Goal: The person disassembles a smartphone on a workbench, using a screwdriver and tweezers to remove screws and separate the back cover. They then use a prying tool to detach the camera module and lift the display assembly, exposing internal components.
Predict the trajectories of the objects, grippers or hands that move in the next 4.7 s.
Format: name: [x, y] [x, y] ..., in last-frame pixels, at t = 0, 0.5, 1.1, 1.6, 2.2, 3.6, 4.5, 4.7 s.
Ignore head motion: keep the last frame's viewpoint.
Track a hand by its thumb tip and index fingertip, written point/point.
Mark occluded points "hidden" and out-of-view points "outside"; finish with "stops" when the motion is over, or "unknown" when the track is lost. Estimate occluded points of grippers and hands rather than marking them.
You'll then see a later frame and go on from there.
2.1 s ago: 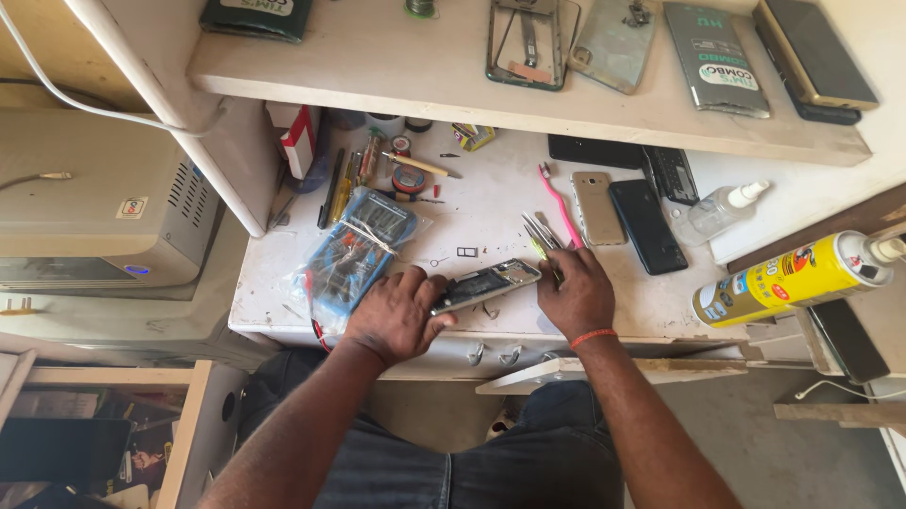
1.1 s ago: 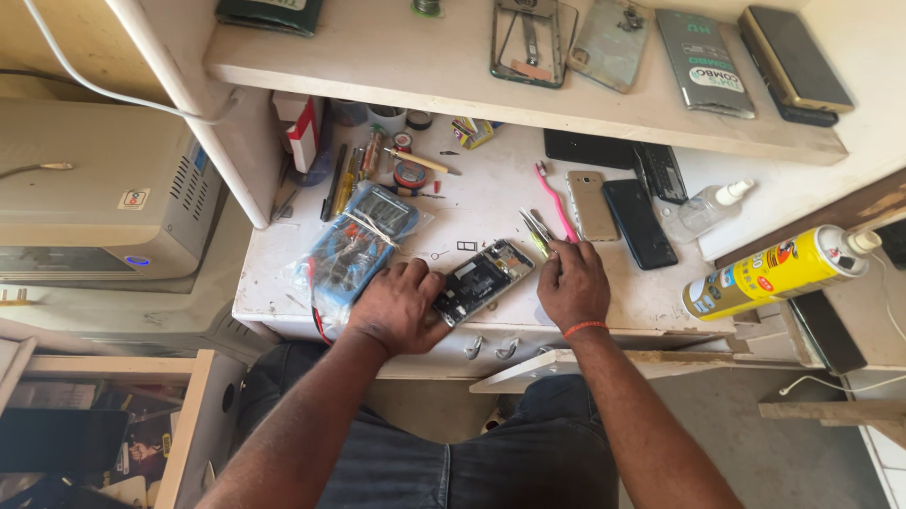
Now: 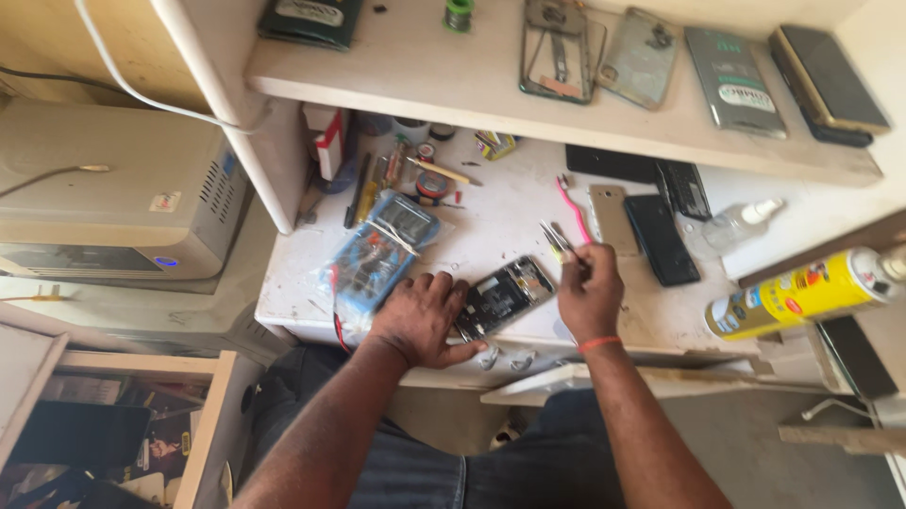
opened smartphone without back cover: [501, 298] [497, 310] [505, 285] [473, 276] [463, 276] [477, 279] stops
left hand: [481, 352]/[460, 288] [488, 358]/[467, 282] [494, 319]/[505, 291] [473, 275]/[485, 237] [456, 298]/[452, 246] [469, 303]/[457, 265] stops
right hand: [563, 251]/[573, 252] [559, 287]/[566, 288] [550, 281]/[561, 282] [547, 285]/[557, 281] [555, 283]/[562, 279] [560, 294]/[566, 280] [556, 300]/[566, 301] [563, 300]/[567, 300]

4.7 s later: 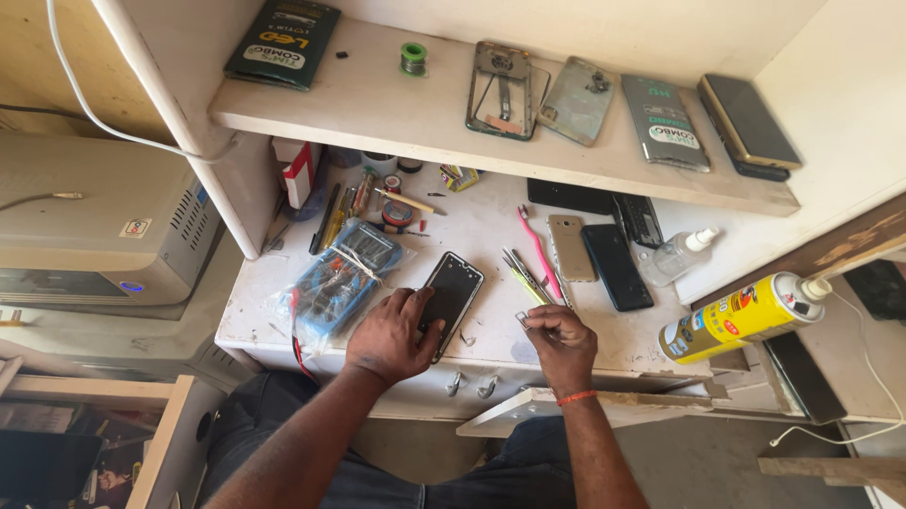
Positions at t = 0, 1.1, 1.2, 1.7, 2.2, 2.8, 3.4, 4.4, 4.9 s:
opened smartphone without back cover: [446, 300] [462, 298] [461, 297] [467, 307] stops
small SIM tray: [522, 315] [458, 250] [470, 247] [513, 281] [508, 287] [514, 272] [506, 282] [504, 283] hidden
left hand: [437, 325]/[426, 288] [451, 321]/[440, 281] [446, 314]/[433, 271] [443, 313]/[435, 286] stops
right hand: [527, 325]/[531, 324] [458, 246]/[458, 244] [468, 246]/[468, 243] [521, 279]/[521, 275] [511, 285]/[511, 280] [518, 277]/[512, 259] [517, 281]/[508, 275] [512, 289]/[498, 270] [506, 300]/[505, 287]

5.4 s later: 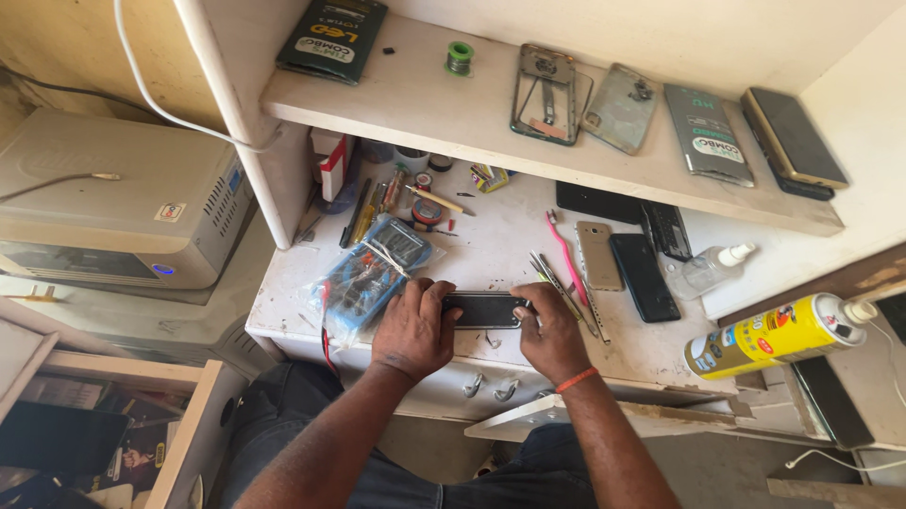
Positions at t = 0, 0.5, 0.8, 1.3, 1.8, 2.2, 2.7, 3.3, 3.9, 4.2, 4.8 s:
opened smartphone without back cover: [478, 308] [485, 308] [483, 309] [479, 309] [478, 311] [476, 316] [476, 318] [478, 301] [486, 288] [483, 282] [473, 266]
left hand: [454, 314]/[447, 286] [451, 312]/[442, 284] [454, 312]/[443, 281] [456, 318]/[435, 281] [452, 319]/[431, 283] [462, 320]/[426, 266] [459, 323]/[425, 267] [450, 317]/[418, 259] [447, 308]/[440, 290] [443, 303]/[435, 289] [436, 299]/[425, 292]
right hand: [522, 311]/[517, 292] [511, 312]/[530, 279] [503, 314]/[526, 292] [499, 322]/[521, 301] [499, 325]/[516, 305] [505, 334]/[513, 319] [497, 332]/[502, 324] [527, 330]/[515, 293] [514, 304]/[531, 283] [517, 303]/[525, 286] [459, 291]/[469, 281]

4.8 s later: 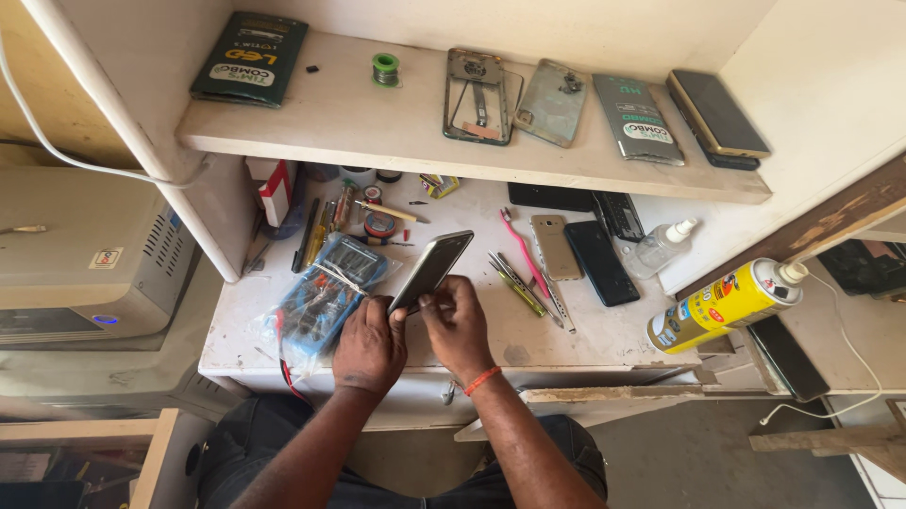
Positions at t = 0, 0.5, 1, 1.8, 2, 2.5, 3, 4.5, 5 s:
opened smartphone without back cover: [429, 273] [519, 261] [610, 265] [588, 264] stops
left hand: [400, 310]/[389, 304] [406, 311]/[398, 312] [406, 320]/[400, 320] [402, 323]/[393, 326] [402, 324]/[391, 330] [401, 334]/[392, 334] [403, 347]/[390, 347] [412, 348]/[400, 349] [411, 348]/[401, 348]
right hand: [423, 298]/[432, 287] [534, 289]/[547, 286] [631, 275]/[637, 277] [653, 318]/[708, 314] [644, 319]/[696, 316] [559, 271]/[571, 251] [541, 203]/[544, 191] [527, 194]/[529, 180] [528, 191]/[538, 178]

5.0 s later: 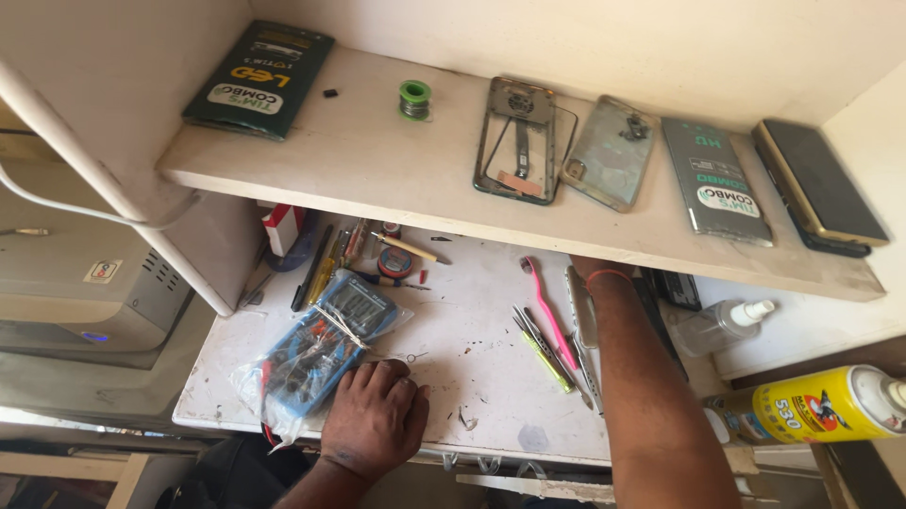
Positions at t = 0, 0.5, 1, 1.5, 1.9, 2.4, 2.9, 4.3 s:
black smartphone with printed back: hidden hidden hidden hidden hidden [663, 267] [501, 388] [534, 395]
left hand: [423, 394]/[413, 392] [419, 392]/[406, 392] [415, 392]/[402, 390] [411, 390]/[399, 388] [412, 386]/[401, 384] [416, 379]/[403, 378] [423, 378]/[411, 374] [545, 445]/[523, 359]
right hand: [571, 222]/[582, 208] [501, 247]/[502, 237] [537, 249]/[552, 234] [568, 211]/[574, 199] [623, 217]/[635, 212] [727, 291]/[725, 275] [548, 333]/[535, 322] [566, 333]/[555, 320]

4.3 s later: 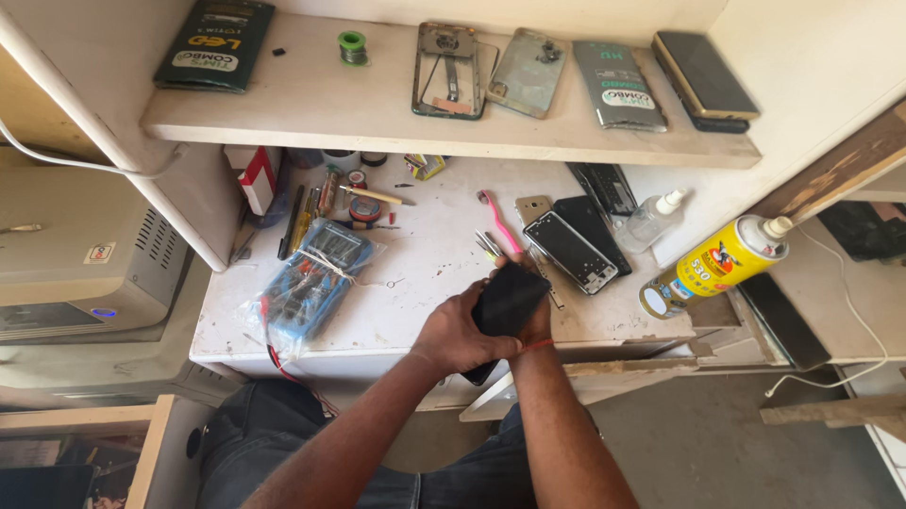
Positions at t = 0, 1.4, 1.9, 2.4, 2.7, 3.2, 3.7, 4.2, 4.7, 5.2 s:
black smartphone with printed back: [503, 314] [493, 286] [450, 302] [448, 304] [452, 308] [452, 310] [446, 312] [439, 312] stops
left hand: [516, 351]/[491, 288] [504, 320]/[484, 275] [457, 288]/[464, 302] [457, 314]/[452, 322] [454, 318]/[473, 307] [451, 317]/[470, 312] [455, 316]/[473, 306] [434, 266]/[468, 309] [454, 288]/[454, 318] [456, 298]/[459, 316]
right hand: [528, 263]/[517, 253] [504, 260]/[486, 250] [483, 271]/[490, 258] [477, 294]/[500, 258] [477, 306]/[502, 272] [473, 309]/[510, 279] [467, 310]/[489, 278] [464, 307]/[466, 291] [468, 297]/[462, 296] [468, 299]/[460, 302]

